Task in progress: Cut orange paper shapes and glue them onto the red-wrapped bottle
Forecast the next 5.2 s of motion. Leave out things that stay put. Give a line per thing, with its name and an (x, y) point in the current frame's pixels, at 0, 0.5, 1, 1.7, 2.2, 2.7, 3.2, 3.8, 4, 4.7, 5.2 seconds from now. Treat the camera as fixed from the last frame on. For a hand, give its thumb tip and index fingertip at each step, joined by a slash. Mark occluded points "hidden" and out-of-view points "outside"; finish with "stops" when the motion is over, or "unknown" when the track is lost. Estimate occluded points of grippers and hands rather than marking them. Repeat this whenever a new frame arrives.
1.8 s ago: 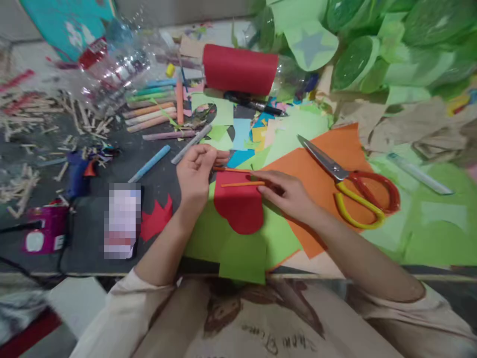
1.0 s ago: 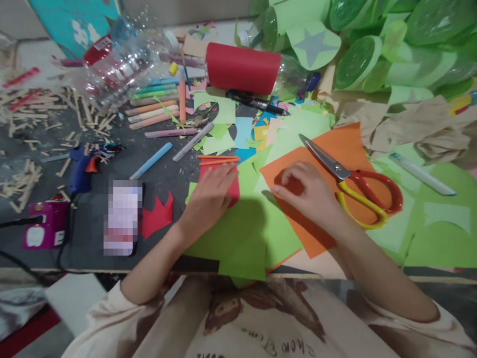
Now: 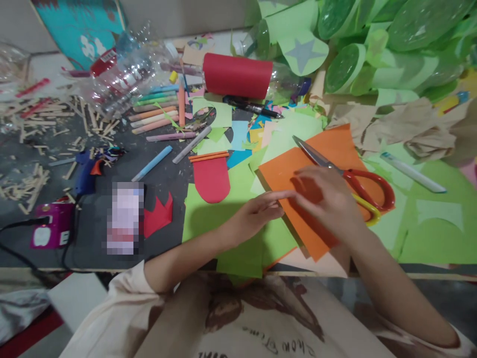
orange paper sheet: (307, 185) (303, 197) (226, 214) (252, 218) (251, 224) (250, 222) (252, 210) stops
scissors with red and yellow handles: (338, 177) (355, 172) (363, 183) stops
left hand: (281, 208)/(293, 196) (262, 202)/(270, 194) (225, 174)/(230, 185) (236, 188)/(255, 172) (237, 194)/(252, 183) (245, 210)/(252, 187) (246, 198)/(244, 170) (246, 204)/(246, 176) (246, 204)/(246, 175) (245, 206)/(246, 177) (247, 208)/(245, 178)
right hand: (294, 189)/(295, 184) (340, 168)/(343, 168) (341, 175)/(350, 164) (291, 180)/(276, 175) (268, 201)/(256, 178) (264, 198)/(256, 184) (263, 188)/(259, 173) (264, 189)/(256, 171) (265, 188)/(256, 172) (266, 188)/(254, 178) (266, 189)/(254, 179)

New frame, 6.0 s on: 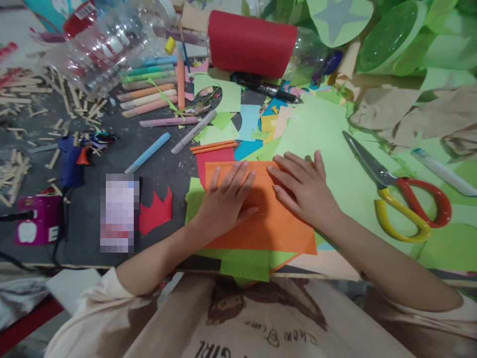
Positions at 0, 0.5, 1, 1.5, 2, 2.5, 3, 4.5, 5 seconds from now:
orange paper sheet: (261, 208) (261, 208) (259, 211) (260, 208) (260, 206) (260, 206) (258, 207) (224, 101) (220, 92)
scissors with red and yellow handles: (388, 183) (388, 183) (388, 183) (388, 183) (388, 183) (388, 183) (388, 183) (383, 185) (359, 204)
left hand: (254, 206)/(254, 173) (253, 205)/(253, 174) (254, 205)/(252, 174) (253, 205)/(252, 174) (240, 196)/(238, 169) (226, 194)/(225, 170) (227, 196)/(230, 171) (224, 162)/(218, 161) (227, 159)/(216, 150)
right hand: (275, 185)/(265, 172) (275, 184)/(267, 175) (267, 190)/(258, 191) (274, 186)/(270, 184) (296, 189)/(288, 172) (309, 185)/(297, 166) (298, 171)/(294, 166) (384, 204)/(378, 176) unknown

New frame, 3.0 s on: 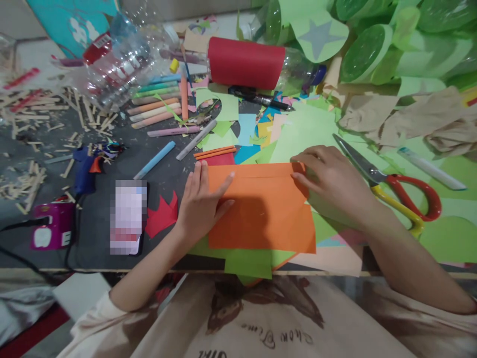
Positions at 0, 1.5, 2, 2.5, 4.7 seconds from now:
orange paper sheet: (259, 207) (224, 111) (220, 104) (238, 94) (246, 98)
scissors with red and yellow handles: (379, 180) (376, 183) (353, 200) (314, 229) (304, 228)
left hand: (229, 198)/(231, 175) (225, 165)/(220, 165) (228, 163)/(218, 155) (238, 169)/(220, 165) (240, 175)/(227, 162)
right hand: (294, 172)/(290, 167) (379, 200)/(371, 175) unknown

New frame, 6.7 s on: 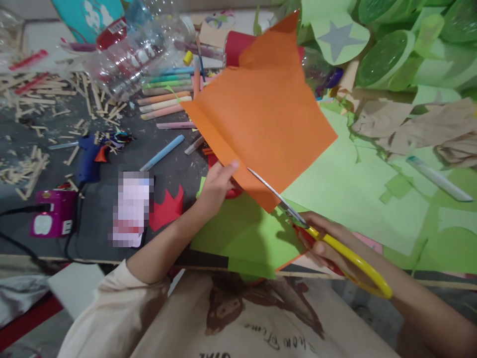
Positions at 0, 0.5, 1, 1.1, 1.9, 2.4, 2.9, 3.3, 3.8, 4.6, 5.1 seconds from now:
orange paper sheet: (261, 117) (258, 138) (263, 144) (263, 143) (260, 140) (271, 144) (285, 153) (279, 150) (280, 151) (283, 156) (288, 164)
scissors with red and yellow handles: (306, 225) (303, 226) (301, 227) (301, 227) hidden hidden hidden (293, 220) (292, 220) (292, 229) hidden
left hand: (244, 162)/(240, 162) (243, 170)/(233, 177) (249, 173)/(238, 167) (249, 174)/(239, 168) (239, 167)/(234, 162) (250, 174)/(238, 159) (256, 177)/(252, 169) (246, 171)/(244, 164) (247, 171)/(240, 151) (236, 159)/(237, 156) (246, 168)/(244, 151)

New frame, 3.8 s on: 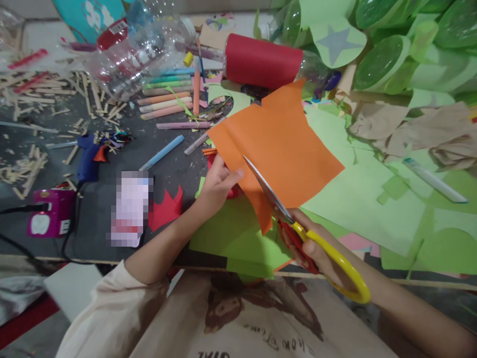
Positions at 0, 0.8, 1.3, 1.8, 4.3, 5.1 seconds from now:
orange paper sheet: (279, 152) (282, 157) (287, 165) (292, 168) (308, 186) (308, 186)
scissors with red and yellow handles: (291, 221) (291, 229) hidden hidden (299, 209) (348, 152)
left hand: (246, 172)/(239, 152) (235, 160)/(236, 157) (245, 168)/(243, 152) (247, 173)/(245, 157) (244, 169)/(238, 143) (243, 163)/(228, 156)

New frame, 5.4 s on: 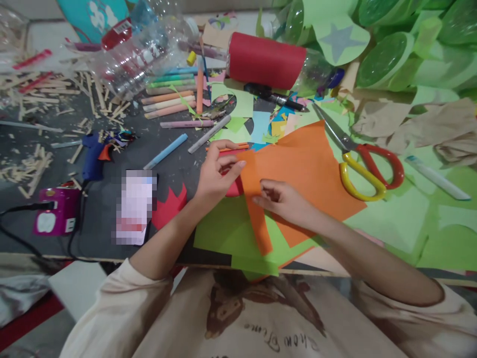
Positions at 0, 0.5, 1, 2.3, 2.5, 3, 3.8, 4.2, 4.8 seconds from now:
orange paper strip: (254, 201) (291, 153) (307, 159) (295, 170) stops
left hand: (249, 163)/(233, 152) (250, 174)/(244, 160) (258, 178)/(250, 163) (256, 170)/(257, 164) (255, 168)/(255, 162) (255, 168)/(253, 162) (255, 166)/(251, 158) (254, 168)/(250, 163) (251, 165)/(244, 158)
right hand: (247, 197)/(270, 201) (305, 148)/(300, 167) (284, 157)/(281, 184) (269, 167)/(272, 176) (270, 164)/(275, 177) (269, 164)/(274, 179) (270, 165)/(274, 178) (269, 165)/(273, 178) (275, 161)/(279, 176)

